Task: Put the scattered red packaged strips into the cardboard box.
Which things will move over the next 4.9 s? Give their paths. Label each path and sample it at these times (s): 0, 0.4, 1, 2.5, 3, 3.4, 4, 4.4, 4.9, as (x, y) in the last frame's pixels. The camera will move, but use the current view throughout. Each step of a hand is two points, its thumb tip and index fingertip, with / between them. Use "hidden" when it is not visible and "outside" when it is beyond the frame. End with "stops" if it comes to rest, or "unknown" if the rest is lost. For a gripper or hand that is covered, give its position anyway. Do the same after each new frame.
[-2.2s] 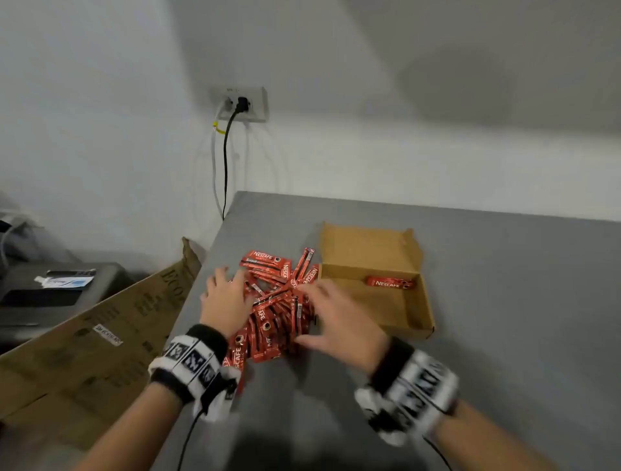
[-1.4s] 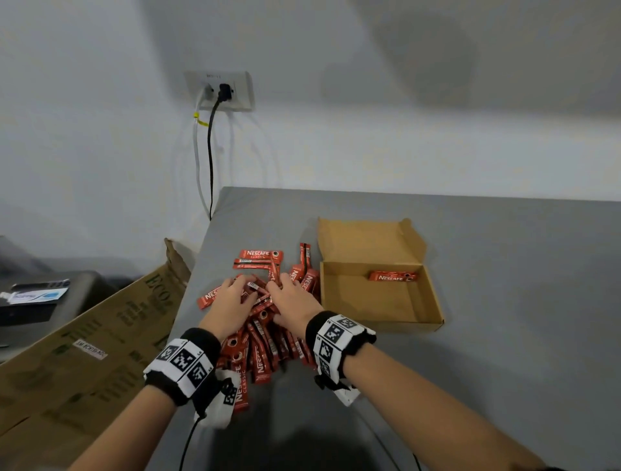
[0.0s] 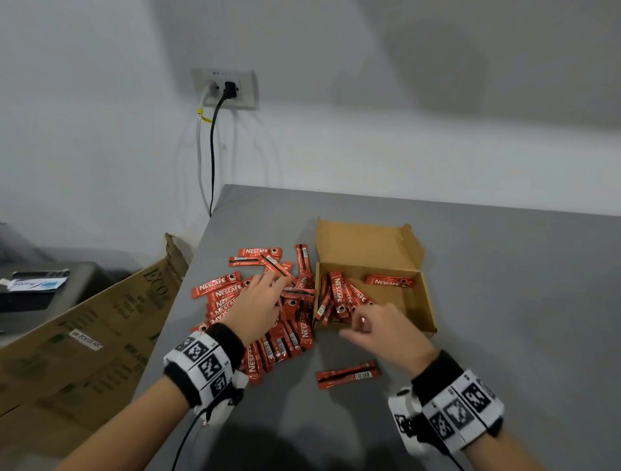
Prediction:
bunch of red Nescafe sachets: (267, 313) (269, 314) (262, 308) (281, 314) (284, 311) (287, 311) (319, 290) (342, 291) (342, 295)
left hand: (280, 298)/(293, 270) (299, 300)/(302, 288) (340, 276)/(333, 254) (261, 288)/(258, 281) (284, 295)/(270, 277) (280, 301)/(275, 283) (328, 268)/(331, 257) (349, 290)/(345, 267) (240, 320)/(235, 285)
right hand: (338, 332)/(349, 331) (338, 367)/(338, 359) (351, 291)/(347, 282) (310, 267)/(310, 253) (335, 272)/(345, 259) (347, 252)/(348, 258) (322, 254)/(315, 245) (345, 280)/(344, 276) (353, 290)/(352, 268)

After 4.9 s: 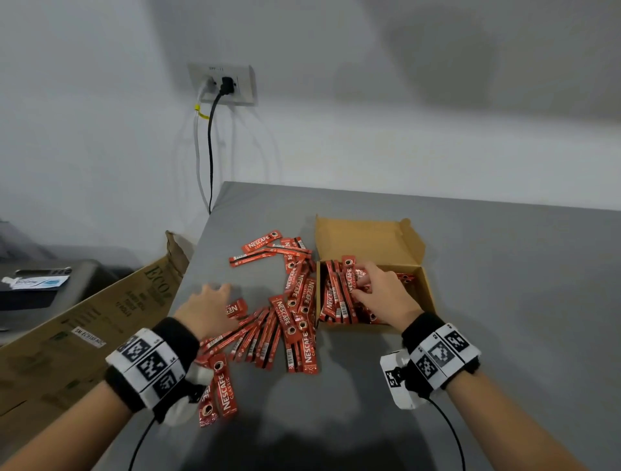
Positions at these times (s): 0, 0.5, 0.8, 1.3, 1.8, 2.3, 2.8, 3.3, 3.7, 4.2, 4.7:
bunch of red Nescafe sachets: (342, 293) (352, 293) (352, 293) (352, 293) (352, 293) (339, 285) (354, 289) (348, 289) (358, 286) (358, 286) (356, 275)
handful of red Nescafe sachets: (267, 338) (277, 335) (268, 350) (284, 339) (289, 350) (316, 356) (316, 356) (306, 351) (299, 353) (287, 353) (350, 232)
left hand: (240, 318)/(234, 283) (269, 322)/(262, 302) (269, 301)/(265, 303) (273, 285)/(271, 286) (262, 268)/(262, 268) (339, 264)/(332, 252) (351, 274)/(344, 257) (300, 337)/(309, 323) (293, 373)/(321, 323) (294, 362)/(317, 346) (363, 245)/(357, 241)
right hand: (352, 288)/(352, 265) (274, 316)/(281, 307) (265, 359)/(267, 333) (239, 404)/(208, 392) (281, 341)/(276, 334) (330, 284)/(344, 276) (352, 269)/(351, 268) (347, 294)/(345, 294) (325, 313)/(325, 317) (323, 316)/(322, 316) (315, 304)/(336, 251)

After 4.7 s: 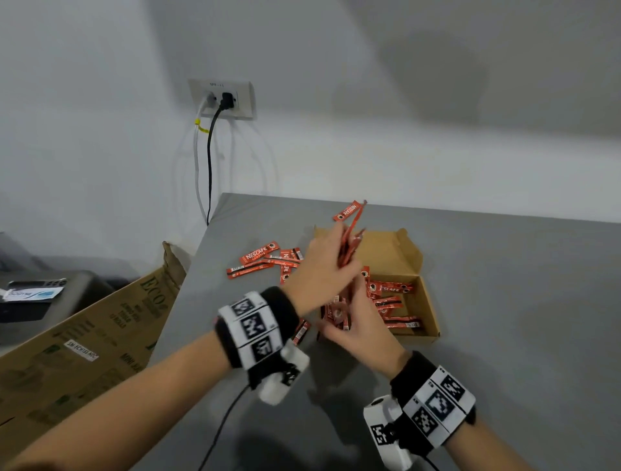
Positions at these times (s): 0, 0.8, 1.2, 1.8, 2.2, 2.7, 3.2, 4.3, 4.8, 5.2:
bunch of red Nescafe sachets: (353, 286) (359, 302) (365, 299) (365, 299) (365, 299) (363, 295) (362, 302) stops
handful of red Nescafe sachets: (272, 261) (277, 261) (283, 262) (293, 279) (288, 265) (365, 262) hidden hidden hidden hidden
red Nescafe sachet: hidden hidden hidden hidden hidden (247, 273) (247, 273) (254, 278) (252, 256) (301, 236)
red Nescafe sachet: hidden (236, 328) (236, 328) (236, 328) (236, 328) (236, 328) (236, 328) (236, 328) (230, 329) (272, 333)
left hand: (360, 257)/(354, 253) (307, 252)/(311, 248) (284, 281)/(280, 240) (285, 279)/(300, 268) (275, 268)/(279, 266) (370, 306)/(362, 270) (337, 280)/(350, 257) (251, 288)/(259, 276) (255, 263)/(249, 262) (304, 243)/(301, 240)
right hand: (313, 316)/(333, 263) (366, 313)/(376, 306) (310, 326)/(298, 312) (287, 346)/(280, 338) (300, 319)/(295, 310) (354, 260)/(348, 260) (387, 301)/(391, 291) (288, 343)/(277, 331) (234, 344)/(240, 323) (278, 346)/(275, 339)

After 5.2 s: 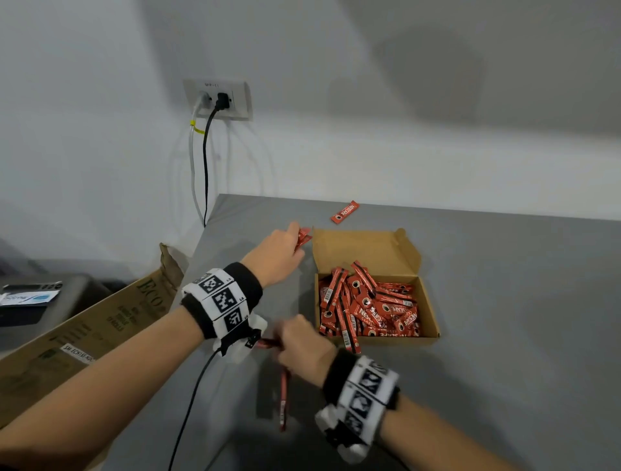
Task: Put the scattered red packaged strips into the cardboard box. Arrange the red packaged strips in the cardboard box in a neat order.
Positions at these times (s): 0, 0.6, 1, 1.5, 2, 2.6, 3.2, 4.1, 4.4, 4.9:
open brown cardboard box: (373, 287) (373, 287) (373, 287) (373, 287) (373, 287) (349, 295) (343, 299) (327, 306) stops
bunch of red Nescafe sachets: (366, 306) (363, 305) (367, 302) (365, 298) (364, 298) (336, 310) (334, 315) (323, 331) stops
red Nescafe sachet: (344, 212) (344, 212) (344, 212) (341, 214) (344, 202) (354, 277) hidden hidden hidden hidden
left hand: (302, 245)/(298, 242) (359, 283)/(354, 266) (364, 352)/(380, 316) (348, 315)/(355, 295) (343, 320)/(351, 300) (329, 334)/(331, 312) (275, 302)/(273, 292) (333, 300)/(339, 287) (340, 329)/(341, 298) (332, 342)/(336, 312)
right hand: (277, 350)/(273, 343) (365, 297)/(367, 295) (377, 233)/(375, 233) (352, 215)/(342, 201) (351, 209)/(351, 213) (335, 304)/(346, 296) (398, 308)/(389, 282) (343, 316)/(337, 307) (366, 310)/(363, 301) (361, 308)/(363, 304)

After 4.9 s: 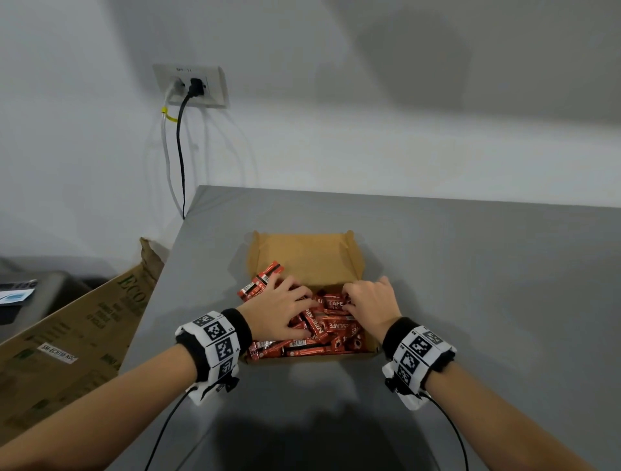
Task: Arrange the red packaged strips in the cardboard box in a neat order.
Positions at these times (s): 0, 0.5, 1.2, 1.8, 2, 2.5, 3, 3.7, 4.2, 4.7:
red Nescafe sachet: hidden hidden hidden hidden hidden hidden (342, 282) (348, 284) (330, 300) (328, 298)
left hand: (313, 333)/(318, 302) (311, 338)/(317, 308) (312, 343)/(315, 306) stops
right hand: (343, 298)/(345, 294) (341, 297)/(338, 297) (346, 307)/(346, 300) (344, 298)/(345, 295) (348, 296)/(345, 297) (336, 315)/(328, 300) (341, 295)/(337, 286) (346, 285)/(356, 260) (327, 299)/(335, 300) (332, 302)/(337, 292)

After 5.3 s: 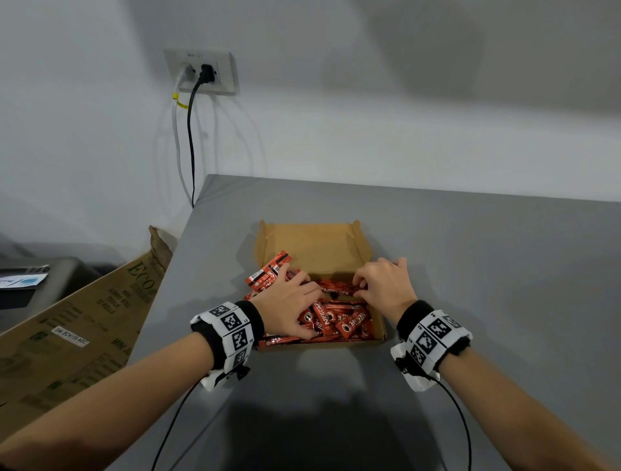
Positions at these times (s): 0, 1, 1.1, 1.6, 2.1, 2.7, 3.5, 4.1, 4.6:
red Nescafe sachet: (352, 323) (352, 323) (352, 323) (356, 322) (350, 282) (349, 286) (339, 288) stops
right hand: (354, 286)/(353, 280) (352, 273)/(347, 269) (348, 295)/(345, 290) (361, 319)/(345, 311) (349, 287)/(345, 282) (351, 282)/(350, 281) (348, 289)/(352, 286) (350, 291)/(353, 286) (350, 284)/(351, 278)

